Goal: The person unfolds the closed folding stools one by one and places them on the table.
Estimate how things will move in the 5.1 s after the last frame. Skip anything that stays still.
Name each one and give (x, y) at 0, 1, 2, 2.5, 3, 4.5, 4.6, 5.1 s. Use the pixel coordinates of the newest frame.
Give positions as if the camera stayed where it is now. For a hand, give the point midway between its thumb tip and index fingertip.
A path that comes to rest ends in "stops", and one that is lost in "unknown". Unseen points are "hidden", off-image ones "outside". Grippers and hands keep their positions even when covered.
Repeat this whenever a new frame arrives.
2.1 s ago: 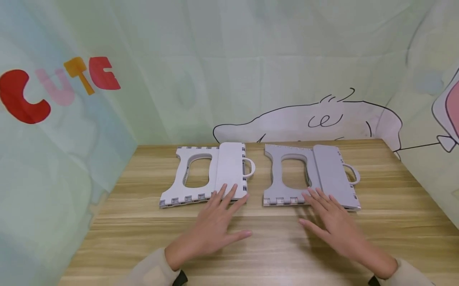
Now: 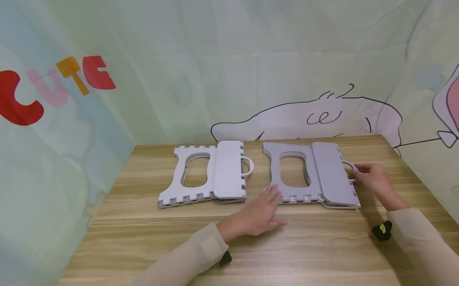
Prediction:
gray plastic folding stool: (311, 173) (312, 171) (312, 162) (310, 156) (305, 152) (281, 143) (280, 143) (272, 141)
right hand: (343, 168) (345, 163) (346, 145) (343, 132) (335, 124) (288, 103) (285, 103) (271, 101)

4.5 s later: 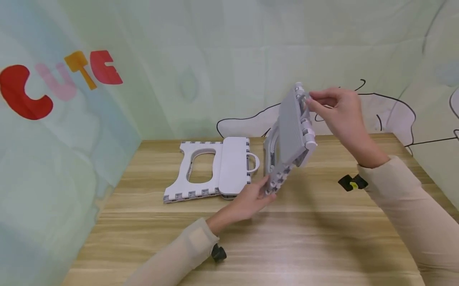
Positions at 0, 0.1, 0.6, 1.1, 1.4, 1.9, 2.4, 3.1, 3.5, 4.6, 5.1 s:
gray plastic folding stool: (288, 141) (287, 140) (279, 139) (274, 138) (272, 138) (269, 139) (269, 139) (267, 140) (268, 140) stops
left hand: (263, 183) (263, 182) (260, 182) (259, 180) stops
right hand: (297, 100) (293, 99) (279, 98) (269, 97) (265, 98) (261, 98) (261, 99) (280, 140) (269, 168) (259, 175) (265, 175)

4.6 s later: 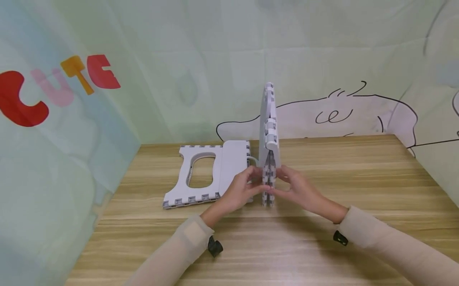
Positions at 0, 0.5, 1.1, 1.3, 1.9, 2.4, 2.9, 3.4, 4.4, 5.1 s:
gray plastic folding stool: (269, 144) (272, 144) (277, 145) (279, 145) (281, 145) (283, 145) (285, 145) (288, 146) (292, 148) (296, 149)
right hand: (260, 179) (266, 179) (273, 178) (276, 179) (282, 178) (286, 178) (291, 179) (296, 179) (305, 179) (311, 178)

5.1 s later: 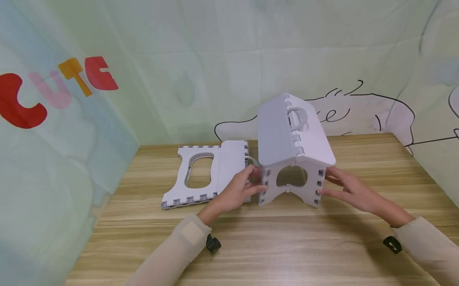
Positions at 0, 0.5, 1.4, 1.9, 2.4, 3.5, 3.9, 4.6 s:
left hand: (256, 181) (255, 181) (244, 147) (269, 135) (276, 136) (277, 138) unknown
right hand: (309, 177) (310, 177) (328, 146) (304, 129) unknown

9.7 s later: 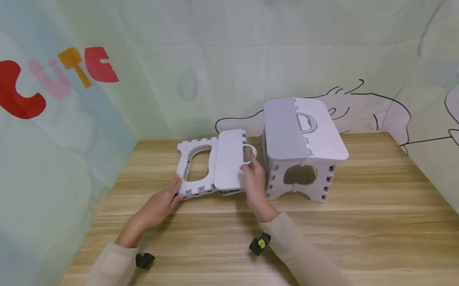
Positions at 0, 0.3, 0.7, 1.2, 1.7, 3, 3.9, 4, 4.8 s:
white plastic folding stool: (213, 164) (212, 162) (208, 158) (204, 154) (198, 152) (180, 146) (162, 147) (162, 147) (151, 151)
left hand: (175, 186) (174, 185) (171, 182) (167, 181) (164, 180) (155, 179) (147, 180) stops
right hand: (240, 159) (238, 156) (235, 149) (230, 141) (220, 133) (179, 118) (149, 113) (147, 113) (133, 111)

